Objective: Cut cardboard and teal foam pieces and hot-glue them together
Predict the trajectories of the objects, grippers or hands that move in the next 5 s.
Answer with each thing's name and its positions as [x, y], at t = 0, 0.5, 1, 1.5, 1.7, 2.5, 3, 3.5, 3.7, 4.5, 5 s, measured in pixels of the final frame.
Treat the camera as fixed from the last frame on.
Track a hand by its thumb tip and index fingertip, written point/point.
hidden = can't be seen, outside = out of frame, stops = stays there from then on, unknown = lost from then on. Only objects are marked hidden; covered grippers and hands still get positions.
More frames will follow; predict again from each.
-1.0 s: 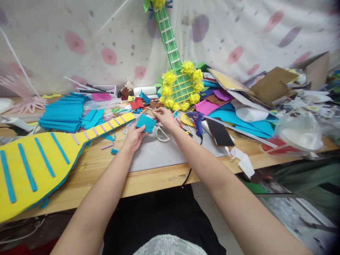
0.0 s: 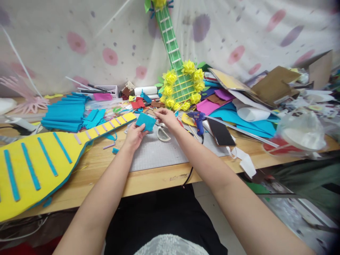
white-handled scissors: [161, 130] [161, 130] [161, 130] [161, 130] [160, 129] [162, 123] [160, 128] [162, 127] [162, 127] [162, 123] [160, 129]
left hand: [147, 124]/[144, 122] [147, 123]/[143, 122] [143, 126]/[141, 122] [147, 127]/[143, 123] [145, 127]/[140, 123] [143, 124]/[140, 122] [145, 125]/[140, 123] [143, 124]/[139, 123] [144, 124]/[139, 123] [143, 122]/[139, 122] [135, 118]/[132, 120]
right hand: [152, 111]/[155, 115] [150, 112]/[154, 118] [150, 115]/[151, 116] [157, 120]/[156, 120] [162, 131]/[164, 126] [161, 132]/[165, 123] [158, 137]/[164, 129] [161, 137]/[167, 129] [162, 136]/[167, 130] [162, 131]/[168, 125] [161, 132]/[163, 128]

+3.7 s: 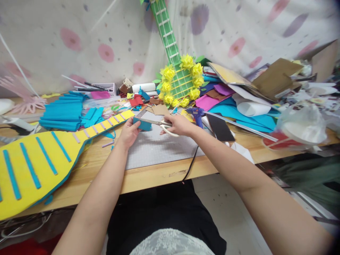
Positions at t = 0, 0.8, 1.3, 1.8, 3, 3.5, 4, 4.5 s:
white-handled scissors: [159, 124] [160, 120] [158, 126] [161, 124] [165, 125] [173, 126] stops
small teal foam-covered cardboard piece: [144, 125] [143, 125] [144, 125] [145, 126] hidden [150, 123] [155, 121] [153, 120]
small teal foam offcut: hidden hidden [135, 125] [125, 131] hidden hidden [123, 136] [123, 136]
left hand: [142, 121]/[137, 120] [141, 120]/[137, 119] [133, 116]/[130, 118] [132, 124]/[130, 121] unknown
right hand: [160, 133]/[166, 126] [160, 128]/[166, 122] [160, 129]/[162, 125] [163, 128]/[165, 125] [168, 128]/[168, 123] [151, 123]/[156, 120] [156, 120]/[158, 119] [153, 122]/[156, 115]

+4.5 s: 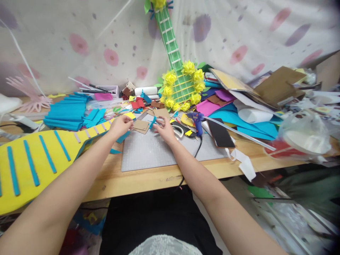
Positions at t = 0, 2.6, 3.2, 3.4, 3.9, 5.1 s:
jagged teal foam sheet: [95, 118] [132, 130] [124, 131] [126, 132] stops
left hand: [133, 122]/[133, 122] [130, 124]/[131, 128] [118, 123]/[124, 125] [121, 126]/[123, 130] [123, 128]/[127, 130] [126, 123]/[136, 122]
right hand: [153, 125]/[157, 118] [144, 132]/[148, 131] [140, 133]/[148, 134] [145, 138]/[152, 137] [143, 127]/[142, 121] [145, 125]/[151, 123]

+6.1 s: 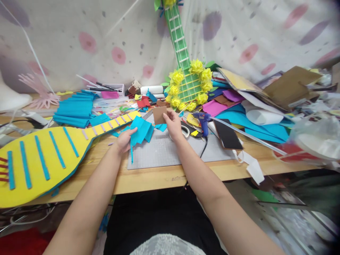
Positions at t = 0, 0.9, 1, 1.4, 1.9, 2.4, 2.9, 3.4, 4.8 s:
jagged teal foam sheet: [141, 131] [139, 138] [138, 136] [138, 137] [136, 137] [136, 139] [139, 131] [141, 131] [144, 131]
small brown cardboard rectangle: [160, 115] [140, 129] [136, 126] [138, 127] [138, 126] [137, 124] hidden hidden hidden
left hand: [138, 128]/[142, 127] [139, 127]/[140, 125] [136, 125]/[136, 124] [138, 125]/[138, 124] [140, 125]/[141, 125] [143, 130]/[141, 123] [140, 128]/[139, 124] [139, 132]/[139, 128] [142, 131]/[140, 126]
right hand: [162, 113]/[161, 112] [144, 129]/[144, 121] [146, 130]/[147, 125] [145, 127]/[150, 127] [136, 117]/[139, 125] [135, 115]/[133, 126] [144, 126]/[148, 122] [147, 126]/[149, 122] [149, 125]/[151, 122]

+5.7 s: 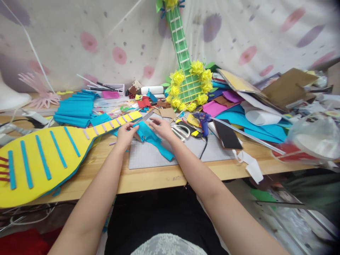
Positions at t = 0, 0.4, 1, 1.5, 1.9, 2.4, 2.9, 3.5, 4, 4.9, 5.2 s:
white-handled scissors: [176, 130] [174, 131] [176, 121] [164, 129] [159, 128] [153, 126] [151, 125] [162, 126] [170, 132] stops
jagged teal foam sheet: [149, 136] [145, 129] [141, 126] [141, 126] [140, 126] [137, 123] [136, 122] [138, 124] [122, 132] stops
small brown cardboard rectangle: hidden [133, 136] [133, 136] [133, 136] [133, 136] [133, 136] [133, 136] [133, 136] [135, 137] [133, 133] [131, 129]
left hand: [139, 126]/[136, 126] [131, 120]/[129, 119] [128, 121]/[125, 120] [126, 122]/[125, 120] [126, 120]/[124, 119] [123, 120]/[121, 119] [123, 120]/[121, 119] [122, 121]/[120, 119] [136, 133]/[134, 125] [138, 135]/[131, 127] [137, 131]/[131, 120]
right hand: [150, 122]/[148, 119] [174, 130]/[175, 122] [181, 128]/[182, 126] [164, 136]/[170, 134] [158, 135]/[168, 131] [150, 133]/[162, 131] [148, 132]/[161, 130] [161, 130]/[168, 128] [172, 134]/[172, 129] [200, 122]/[205, 123] [202, 117]/[206, 120]

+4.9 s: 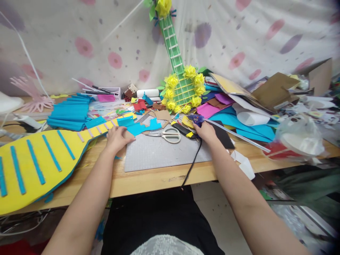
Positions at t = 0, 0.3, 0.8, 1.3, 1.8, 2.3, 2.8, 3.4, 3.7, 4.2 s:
blue hot glue gun: [197, 120] [199, 116] [202, 107] [167, 110] [152, 114] [154, 114] [153, 121] [152, 122] [153, 119] [156, 115]
small brown cardboard rectangle: [129, 136] [127, 132] [126, 123] [140, 128] [140, 129] [139, 126] [138, 126] [139, 127] [140, 128] [141, 130]
left hand: [134, 138]/[127, 130] [133, 134]/[126, 123] [126, 123]/[115, 115] [137, 124]/[139, 120] [136, 124]/[138, 121] [132, 121]/[141, 122] [130, 120]/[141, 123] [131, 120]/[142, 123] [132, 121]/[143, 124] [133, 121]/[145, 124]
right hand: [194, 124]/[199, 124] [196, 119]/[200, 122] [197, 113]/[201, 114] [165, 116]/[166, 119] [143, 127]/[150, 120] [147, 119]/[152, 119] [152, 126]/[159, 131] [150, 126]/[158, 132] [150, 124]/[159, 128] [152, 120]/[160, 125]

